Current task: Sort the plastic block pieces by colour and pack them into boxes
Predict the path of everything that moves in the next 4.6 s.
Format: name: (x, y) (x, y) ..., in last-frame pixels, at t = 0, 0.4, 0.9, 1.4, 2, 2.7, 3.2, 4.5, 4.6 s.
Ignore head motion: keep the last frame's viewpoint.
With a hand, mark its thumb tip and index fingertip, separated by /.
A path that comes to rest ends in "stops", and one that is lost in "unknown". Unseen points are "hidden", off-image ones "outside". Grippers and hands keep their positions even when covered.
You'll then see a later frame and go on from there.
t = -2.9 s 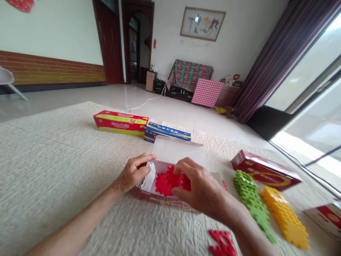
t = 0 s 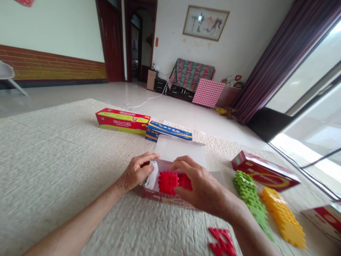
red triangular block piece: (224, 242) (224, 242) (227, 251) (184, 186) (177, 186) (178, 184) (175, 180) hidden hidden
red triangular block piece: (219, 234) (219, 234) (219, 234) (219, 234) (219, 234) (219, 234) (219, 234) (231, 244) (222, 216)
right hand: (182, 185)/(174, 174) (241, 219)/(236, 215) outside/(218, 247) (192, 193)/(188, 195) (179, 188)/(179, 189) (177, 176)/(175, 172) (175, 183)/(172, 181) (237, 253)/(223, 229) (225, 226)/(215, 205)

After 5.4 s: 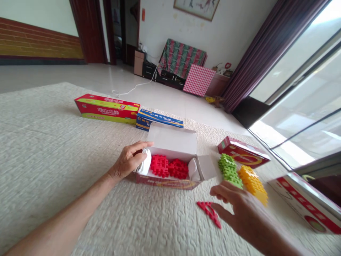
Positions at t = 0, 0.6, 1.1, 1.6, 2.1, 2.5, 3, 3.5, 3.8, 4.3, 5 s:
dark red cardboard box with white flaps: (167, 172) (167, 172) (167, 172) (167, 172) (167, 172) (167, 172) (167, 190) (169, 191) (172, 193) (173, 192) (171, 189)
red triangular block piece: (210, 212) (195, 190) (179, 173) (179, 173) (179, 173) (179, 173) (179, 173) hidden hidden hidden hidden
left hand: (146, 155)/(154, 145) (146, 154)/(153, 145) (146, 155)/(153, 145) (133, 147)/(136, 148) (135, 175)/(138, 165) (123, 172)/(134, 162) (138, 181)/(140, 161) (132, 180)/(139, 161) (133, 181)/(139, 161) (132, 181)/(139, 161) (138, 187)/(143, 163)
right hand: (213, 200)/(211, 196) (197, 197)/(191, 185) (194, 163)/(192, 156) unknown

